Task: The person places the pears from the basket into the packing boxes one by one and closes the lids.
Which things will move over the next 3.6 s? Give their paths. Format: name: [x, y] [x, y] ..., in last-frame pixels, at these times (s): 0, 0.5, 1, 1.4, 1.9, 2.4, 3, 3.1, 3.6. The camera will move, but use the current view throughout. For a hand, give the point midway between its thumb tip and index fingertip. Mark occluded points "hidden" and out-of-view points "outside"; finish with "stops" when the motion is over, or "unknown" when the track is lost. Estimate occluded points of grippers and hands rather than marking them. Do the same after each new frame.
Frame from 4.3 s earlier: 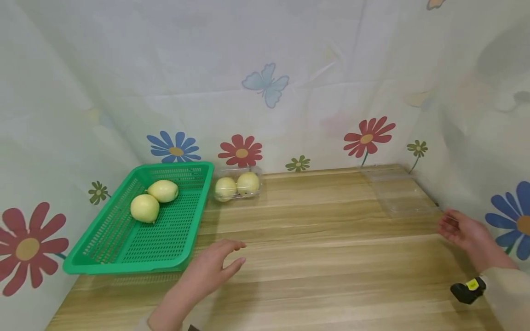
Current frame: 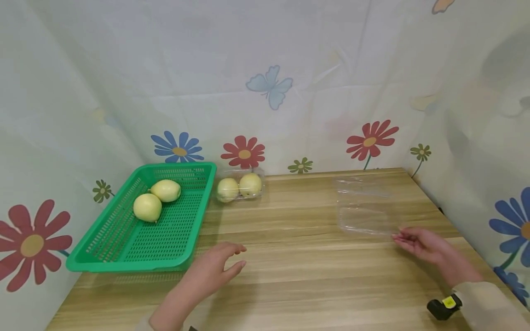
clear plastic clamshell box: [365, 207] [349, 211] [334, 214] [321, 216] [304, 218] [299, 219] stops
left hand: [241, 256] [242, 256] [242, 257] [243, 258] [243, 258] [242, 258] [239, 252] [237, 250] [216, 225]
right hand: [389, 231] [375, 233] [357, 236] [345, 239] [331, 239] [324, 239] stops

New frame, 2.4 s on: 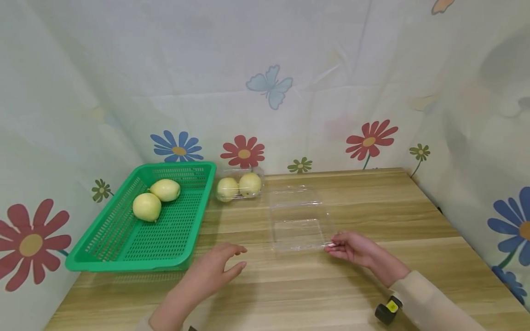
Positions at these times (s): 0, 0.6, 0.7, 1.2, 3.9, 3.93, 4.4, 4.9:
left hand: [242, 257] [238, 252] [236, 249] [216, 225] [138, 196] [138, 196] [144, 198] [142, 199]

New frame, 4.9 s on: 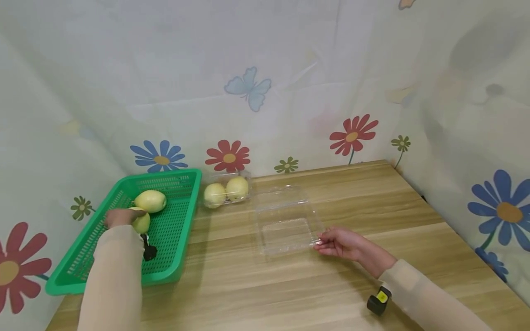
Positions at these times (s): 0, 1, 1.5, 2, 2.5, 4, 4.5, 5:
round yellow pear: [137, 220] [137, 221] [136, 217] [139, 212] [149, 198] [230, 174] [257, 180] [271, 193]
left hand: [127, 212] [132, 214] [132, 210] [135, 205] [142, 190] [221, 165] [247, 172] [261, 185]

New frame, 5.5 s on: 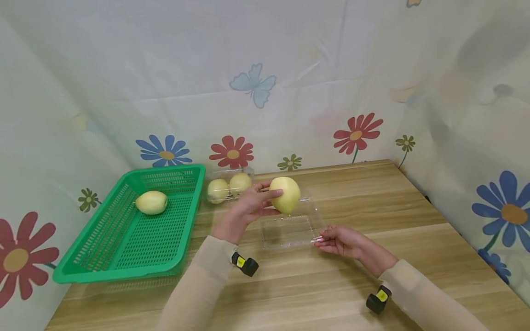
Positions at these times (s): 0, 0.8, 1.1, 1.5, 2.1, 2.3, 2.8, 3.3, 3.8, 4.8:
round yellow pear: [284, 195] [298, 208] [300, 211] [302, 214] [303, 220] stops
left hand: [275, 187] [290, 200] [291, 203] [293, 206] [295, 211] [295, 212] [295, 214] [295, 214] [294, 214] [289, 210]

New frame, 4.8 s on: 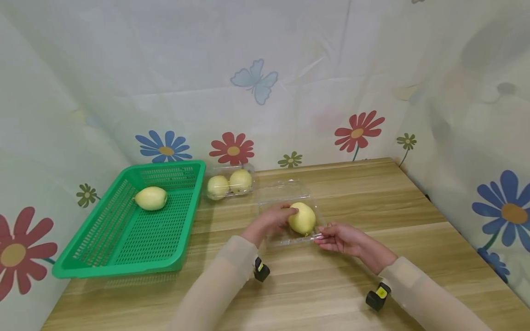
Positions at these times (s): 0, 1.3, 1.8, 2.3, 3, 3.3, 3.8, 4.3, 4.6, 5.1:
left hand: [289, 208] [280, 192] [272, 179] [253, 169] [229, 168] [218, 164] [198, 157] [171, 156] [155, 162] [148, 170]

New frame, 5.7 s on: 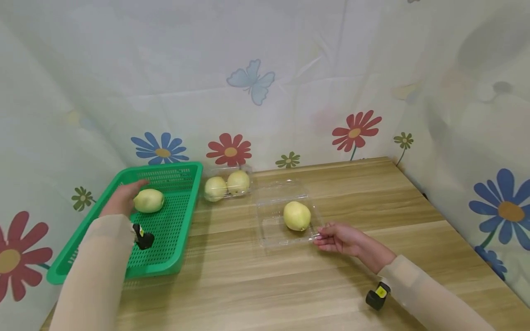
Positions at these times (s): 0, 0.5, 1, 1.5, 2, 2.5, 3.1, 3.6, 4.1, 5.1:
oval yellow pear: [149, 200] [149, 200] [150, 200] [151, 200] [151, 200] [151, 201] [151, 200] [151, 190] [148, 179] [147, 156]

